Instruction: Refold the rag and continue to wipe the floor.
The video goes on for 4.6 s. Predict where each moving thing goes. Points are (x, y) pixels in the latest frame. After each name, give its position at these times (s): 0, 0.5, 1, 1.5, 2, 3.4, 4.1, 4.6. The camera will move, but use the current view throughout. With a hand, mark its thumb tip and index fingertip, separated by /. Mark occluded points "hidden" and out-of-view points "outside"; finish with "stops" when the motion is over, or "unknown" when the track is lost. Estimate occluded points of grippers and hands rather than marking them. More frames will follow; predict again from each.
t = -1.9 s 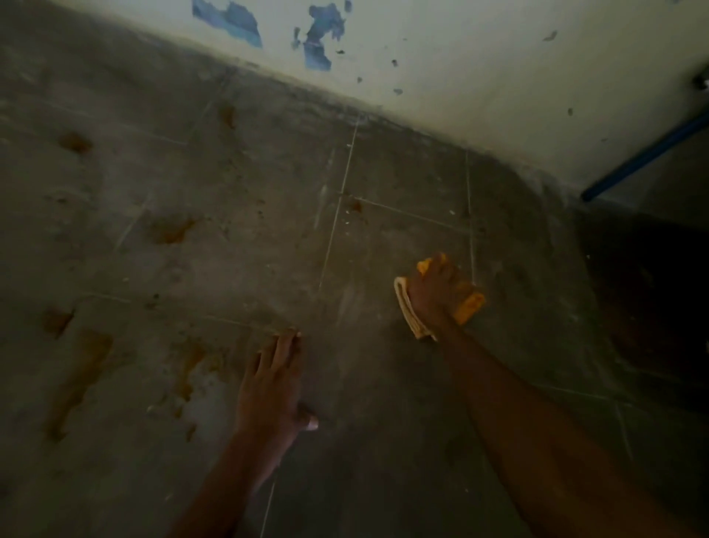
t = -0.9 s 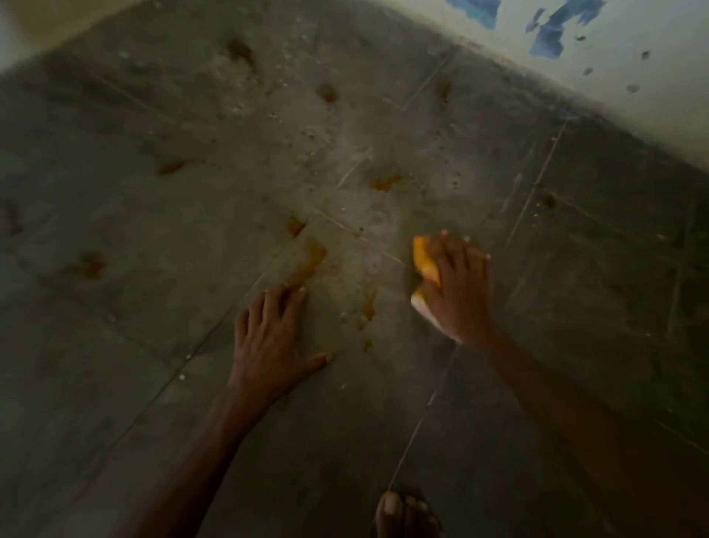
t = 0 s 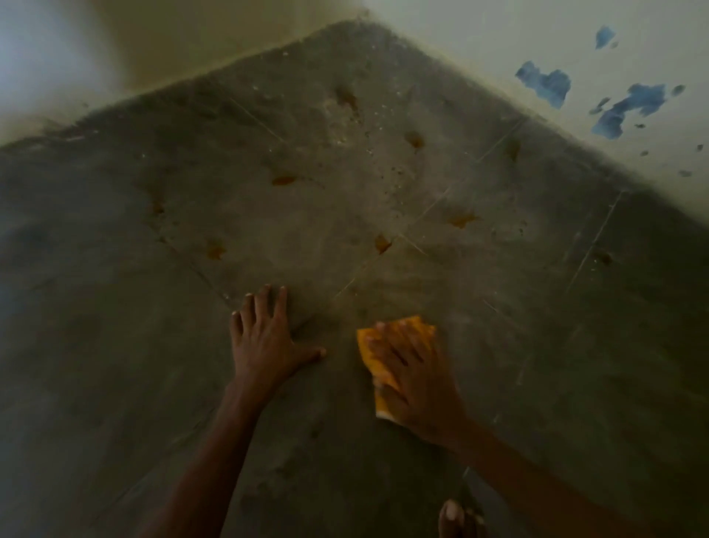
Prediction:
orange rag: (397, 364) (325, 322) (267, 262) (166, 202) (109, 193) (273, 155) (324, 135) (373, 160)
left hand: (329, 349)/(280, 284) (250, 310)/(240, 293) (172, 275)/(123, 243) (160, 277)/(97, 229) (139, 263)/(64, 227) (215, 174)/(192, 131) (212, 188)/(192, 132) (331, 183)/(313, 154)
right hand: (378, 382)/(373, 336) (294, 340)/(286, 300) (231, 273)/(228, 241) (127, 219)/(126, 183) (67, 203)/(64, 172) (246, 157)/(260, 127) (300, 123)/(318, 108) (350, 150)/(367, 134)

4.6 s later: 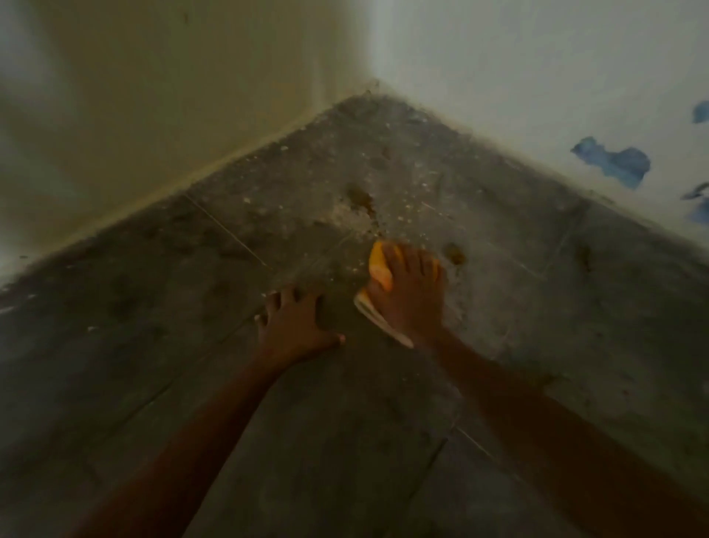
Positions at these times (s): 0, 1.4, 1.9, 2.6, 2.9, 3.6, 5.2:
orange rag: (399, 291) (569, 346) (616, 455) (704, 405) outside outside (615, 313)
left hand: (344, 339)/(318, 289) (460, 390)/(477, 328) (497, 375)/(491, 333) (582, 414)/(625, 329) (586, 414)/(630, 328) (589, 413)/(635, 326) (538, 334)/(534, 263)
right hand: (368, 283)/(388, 252) (541, 339)/(563, 307) (598, 456)/(589, 406) (675, 387)/(691, 358) outside (683, 415)/(689, 375) (592, 312)/(596, 271)

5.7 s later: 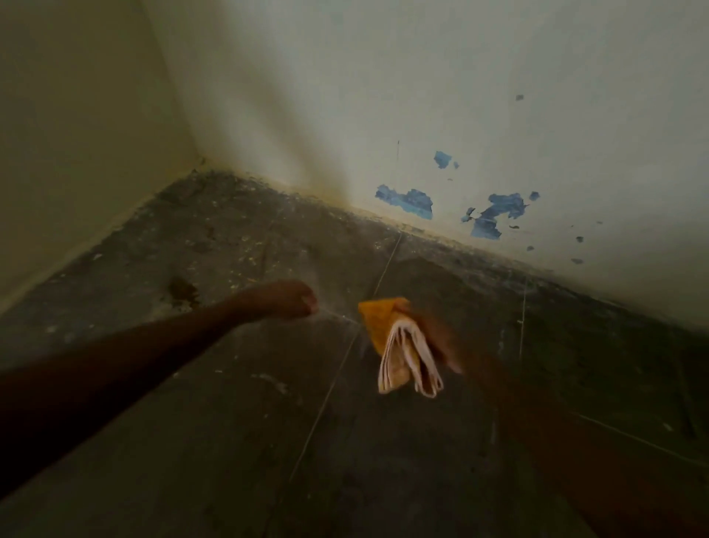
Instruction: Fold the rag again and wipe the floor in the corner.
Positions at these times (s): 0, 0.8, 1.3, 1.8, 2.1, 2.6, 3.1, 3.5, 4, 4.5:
orange rag: (357, 310) (228, 231) (218, 237) (209, 233) (229, 272) (202, 284) (209, 271) (218, 324) (299, 316) (296, 284)
left hand: (316, 312)/(312, 315) (181, 170)/(194, 187) (187, 216)/(163, 196) (137, 295)/(119, 266) (120, 288)/(109, 266) (96, 280)/(95, 265) (128, 290)/(103, 269) (159, 313)/(138, 283) (218, 286)/(197, 268) (236, 294)/(213, 272)

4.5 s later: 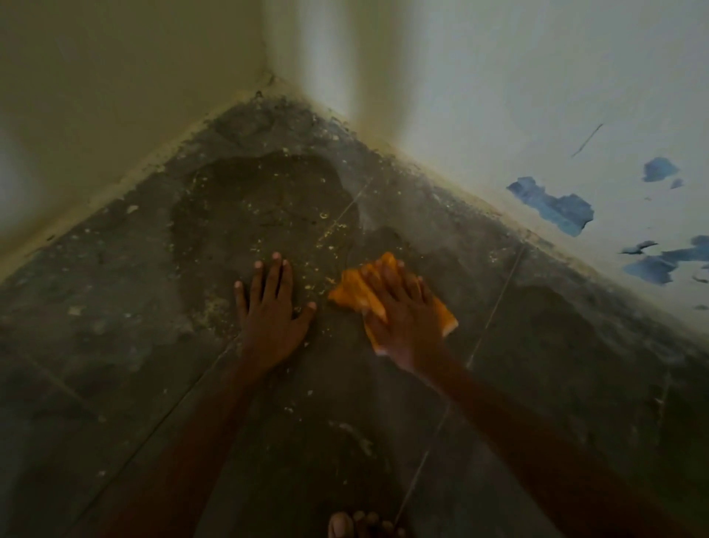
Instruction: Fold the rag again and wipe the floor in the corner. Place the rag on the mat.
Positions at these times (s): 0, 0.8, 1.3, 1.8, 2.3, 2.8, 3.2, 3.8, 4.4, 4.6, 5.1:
orange rag: (393, 302) (215, 272) (147, 305) (216, 309) (229, 312) (242, 320) hidden hidden hidden hidden hidden
left hand: (312, 299)/(283, 259) (84, 420)/(33, 395) (56, 433)/(17, 404) (59, 425)/(40, 394) (190, 305)/(167, 292) (171, 286)/(193, 281) unknown
right hand: (365, 305)/(368, 268) (178, 290)/(175, 247) (105, 331)/(99, 284) (186, 335)/(179, 284) (229, 308)/(240, 290) (268, 247)/(264, 276) unknown

